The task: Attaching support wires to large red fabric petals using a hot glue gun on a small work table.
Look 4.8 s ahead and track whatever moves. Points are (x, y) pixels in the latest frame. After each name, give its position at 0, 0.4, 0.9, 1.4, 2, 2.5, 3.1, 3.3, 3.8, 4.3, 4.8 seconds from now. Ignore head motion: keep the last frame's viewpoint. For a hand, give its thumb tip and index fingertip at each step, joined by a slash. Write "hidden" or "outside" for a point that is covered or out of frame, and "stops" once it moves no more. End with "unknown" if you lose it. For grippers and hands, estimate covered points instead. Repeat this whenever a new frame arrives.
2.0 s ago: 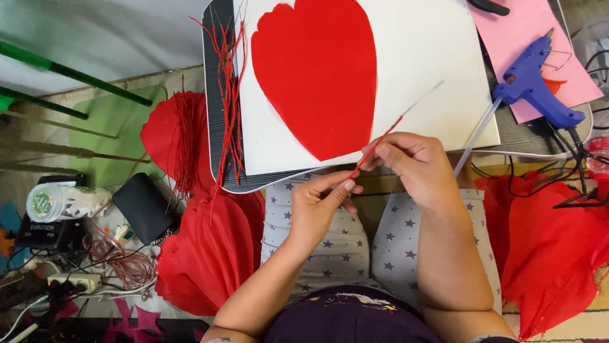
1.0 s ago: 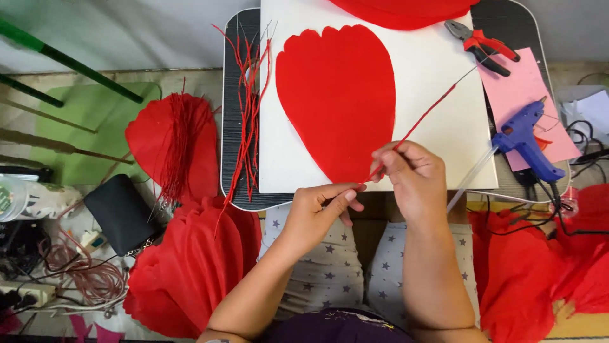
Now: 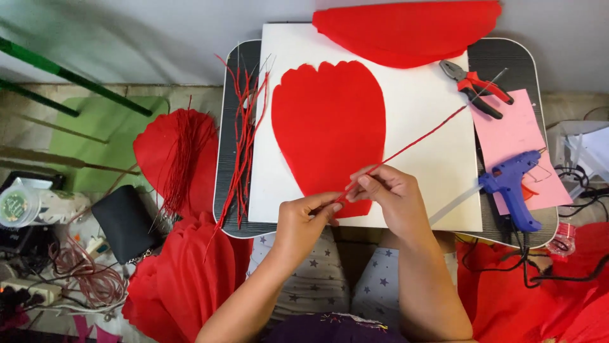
red-wrapped support wire: (404, 150) (414, 146) (407, 153) (405, 139) (416, 136) (417, 130) (451, 145) (452, 144) (449, 149) (449, 147) (437, 148)
left hand: (338, 206)/(339, 194) (338, 216)/(343, 205) (337, 211)/(342, 201) (332, 220)/(345, 213) (333, 219)/(340, 216) (341, 221)/(356, 214) (339, 207)/(348, 197) (342, 210)/(351, 200) (349, 224)/(353, 202) (346, 207)/(350, 198) (354, 228)/(357, 216)
right hand: (362, 177)/(352, 178) (381, 169)/(374, 174) (366, 180)/(361, 184) (375, 172)/(369, 177) (379, 169)/(372, 177) (378, 175)/(368, 179) (396, 169)/(386, 172) (403, 167)/(391, 173) (412, 166)/(402, 174) (411, 162)/(402, 170) (404, 166)/(395, 174)

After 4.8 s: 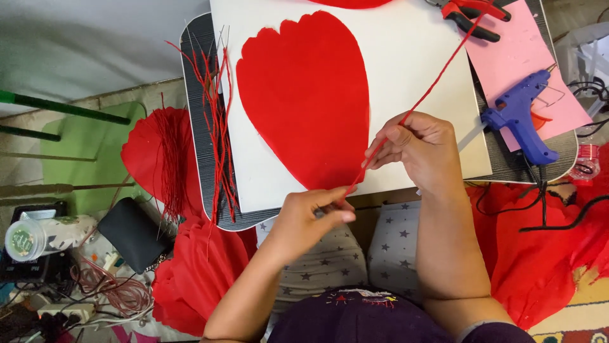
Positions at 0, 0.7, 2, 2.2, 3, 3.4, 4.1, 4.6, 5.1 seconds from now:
red-wrapped support wire: (424, 95) (415, 97) (407, 100) (413, 102) (423, 108) (411, 117) (406, 135) (310, 140) (308, 107)
left hand: (348, 207)/(351, 192) (344, 206)/(352, 193) (356, 185)/(369, 189) (349, 182)/(362, 190) (356, 176)/(359, 177) (347, 181)/(351, 175) (333, 203)/(338, 196) (272, 127)/(271, 128) (278, 75)/(260, 38)
right hand: (392, 125)/(384, 136) (394, 126)/(378, 140) (371, 149)/(372, 161) (374, 147)/(373, 160) (373, 147)/(365, 155) (387, 138)/(373, 142) (419, 115)/(404, 130) (409, 163)/(454, 121) (343, 194)/(338, 172)

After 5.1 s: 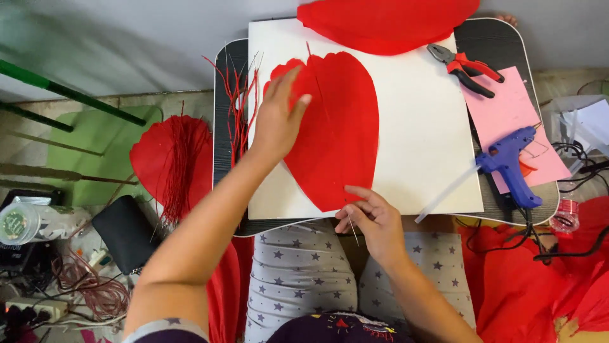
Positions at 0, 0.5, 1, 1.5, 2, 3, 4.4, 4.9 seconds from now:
red-wrapped support wire: (329, 129) (329, 135) (325, 138) (331, 143) stops
left hand: (307, 99)/(298, 67) (328, 118)/(333, 113) (317, 82)/(323, 78) (314, 105)/(301, 75) (314, 100)/(305, 76) (332, 134)/(309, 75) (334, 133)/(310, 76) (332, 132)/(313, 89)
right hand: (350, 209)/(347, 190) (338, 215)/(333, 195) (340, 220)/(335, 199) (347, 211)/(343, 192) (346, 206)/(343, 188) (347, 206)/(343, 190) (357, 217)/(351, 201) (357, 217)/(350, 201)

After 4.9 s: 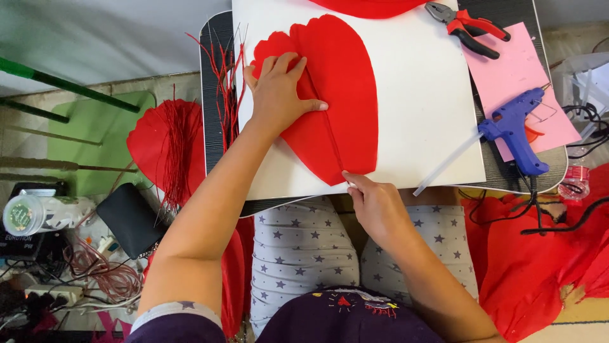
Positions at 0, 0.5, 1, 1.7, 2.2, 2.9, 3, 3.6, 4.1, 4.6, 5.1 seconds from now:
blue hot glue gun: (509, 122) (509, 122) (509, 122) (509, 122) (509, 122) (533, 41) (462, 21) (352, 24) (347, 26) (337, 17) (333, 7)
left hand: (326, 105)/(304, 60) (325, 123)/(305, 58) (331, 131)/(305, 57) (332, 129)/(307, 55) stops
right hand: (354, 192)/(348, 176) (354, 191)/(348, 175) (354, 191)/(347, 174) (360, 149)/(355, 142) (548, 113)/(552, 108) (502, 84)/(526, 44) (456, 52)/(457, 27) (350, 33)/(351, 54) (348, 36)/(350, 57) (338, 28)/(344, 51) (331, 19)/(340, 40)

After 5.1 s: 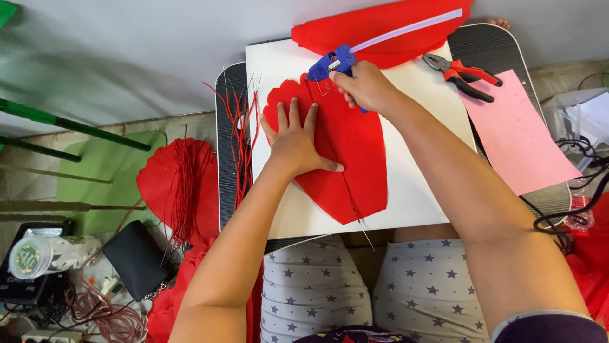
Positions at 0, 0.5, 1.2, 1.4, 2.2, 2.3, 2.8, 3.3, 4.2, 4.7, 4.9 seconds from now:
blue hot glue gun: (335, 65) (337, 65) (357, 70) (368, 85) (358, 98) (360, 100) (362, 106) (365, 113) (371, 122) (357, 102) (367, 109)
right hand: (334, 76)/(342, 94) (335, 78)/(345, 97) (357, 81)/(355, 94) (367, 93)/(368, 113) (358, 106)/(361, 129) (359, 108)/(362, 131) (362, 115)/(365, 136) (366, 122)/(369, 144) (369, 132)/(370, 151) (355, 115)/(357, 135) (363, 122)/(365, 141)

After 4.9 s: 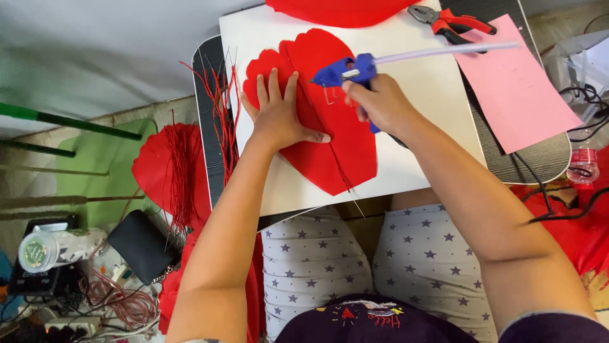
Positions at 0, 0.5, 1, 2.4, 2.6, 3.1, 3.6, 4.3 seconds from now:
blue hot glue gun: (348, 73) (356, 95) (364, 110) (383, 140) (383, 140) (388, 148) (392, 159) (397, 171)
right hand: (345, 88)/(349, 108) (355, 108)/(361, 126) (365, 123)/(373, 142) (384, 152)/(388, 173) (385, 152)/(389, 175) (389, 162)/(396, 184) (395, 173)/(402, 191) (401, 184)/(415, 208)

